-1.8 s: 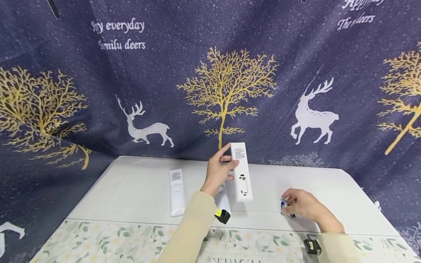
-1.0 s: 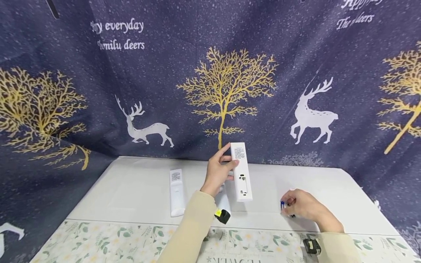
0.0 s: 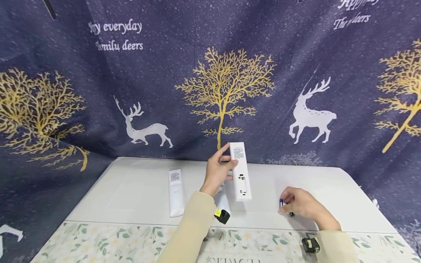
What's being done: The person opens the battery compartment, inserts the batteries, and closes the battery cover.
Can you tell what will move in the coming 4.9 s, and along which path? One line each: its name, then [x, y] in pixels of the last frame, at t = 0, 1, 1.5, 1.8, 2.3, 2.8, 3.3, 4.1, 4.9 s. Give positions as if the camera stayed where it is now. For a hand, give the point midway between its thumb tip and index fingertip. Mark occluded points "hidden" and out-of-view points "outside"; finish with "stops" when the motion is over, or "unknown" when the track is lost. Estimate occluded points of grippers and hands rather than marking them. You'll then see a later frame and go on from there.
blue battery: [282, 205] [277, 194] [272, 183] [269, 179] [264, 174] [258, 174] [254, 175] [246, 181] [244, 187]
right hand: [280, 206] [274, 193] [271, 179] [269, 176] [264, 171] [258, 171] [254, 171] [248, 177] [244, 181]

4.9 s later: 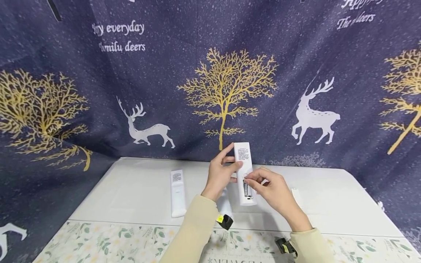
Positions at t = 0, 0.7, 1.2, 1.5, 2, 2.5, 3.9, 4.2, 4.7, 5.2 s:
right hand: [246, 182] [247, 178] [251, 165] [250, 166] [248, 168] [249, 167] [250, 168] [251, 168] [263, 164] [269, 173]

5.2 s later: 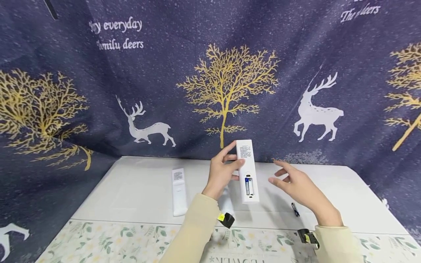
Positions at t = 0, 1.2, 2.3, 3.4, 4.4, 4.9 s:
blue battery: [295, 210] [295, 210] hidden [276, 186] [257, 186] [252, 186]
right hand: [271, 171] [294, 196] unknown

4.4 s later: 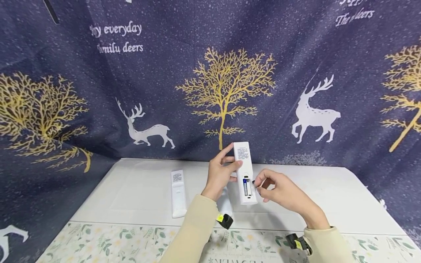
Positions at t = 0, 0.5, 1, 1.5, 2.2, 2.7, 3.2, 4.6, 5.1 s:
right hand: [257, 189] [253, 193] [250, 191] [248, 193] [249, 187] [251, 175] [251, 175] [296, 184] unknown

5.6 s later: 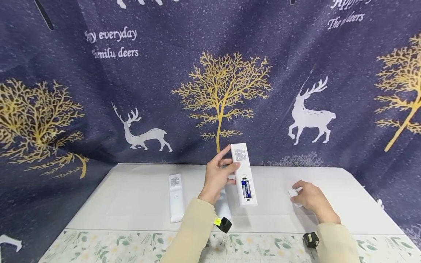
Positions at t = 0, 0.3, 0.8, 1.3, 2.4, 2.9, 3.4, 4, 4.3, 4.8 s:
white battery cover: [294, 196] [293, 197] [287, 185] [276, 176] [255, 183] [248, 189] stops
right hand: [293, 196] [291, 193] [285, 179] [277, 169] [255, 176] [250, 181] [246, 180] [249, 169] stops

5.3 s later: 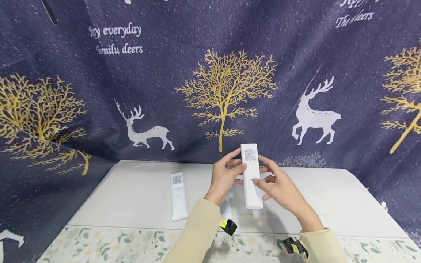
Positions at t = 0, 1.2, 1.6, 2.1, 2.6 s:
white remote control: [252, 176] [265, 188] [268, 192] [268, 198] [267, 201]
white battery cover: [253, 191] [267, 202] [269, 206] [269, 210] [269, 214]
left hand: [243, 156] [258, 176] [262, 182] [262, 191] [262, 193]
right hand: [256, 168] [266, 180] [270, 184] [269, 193] [269, 196]

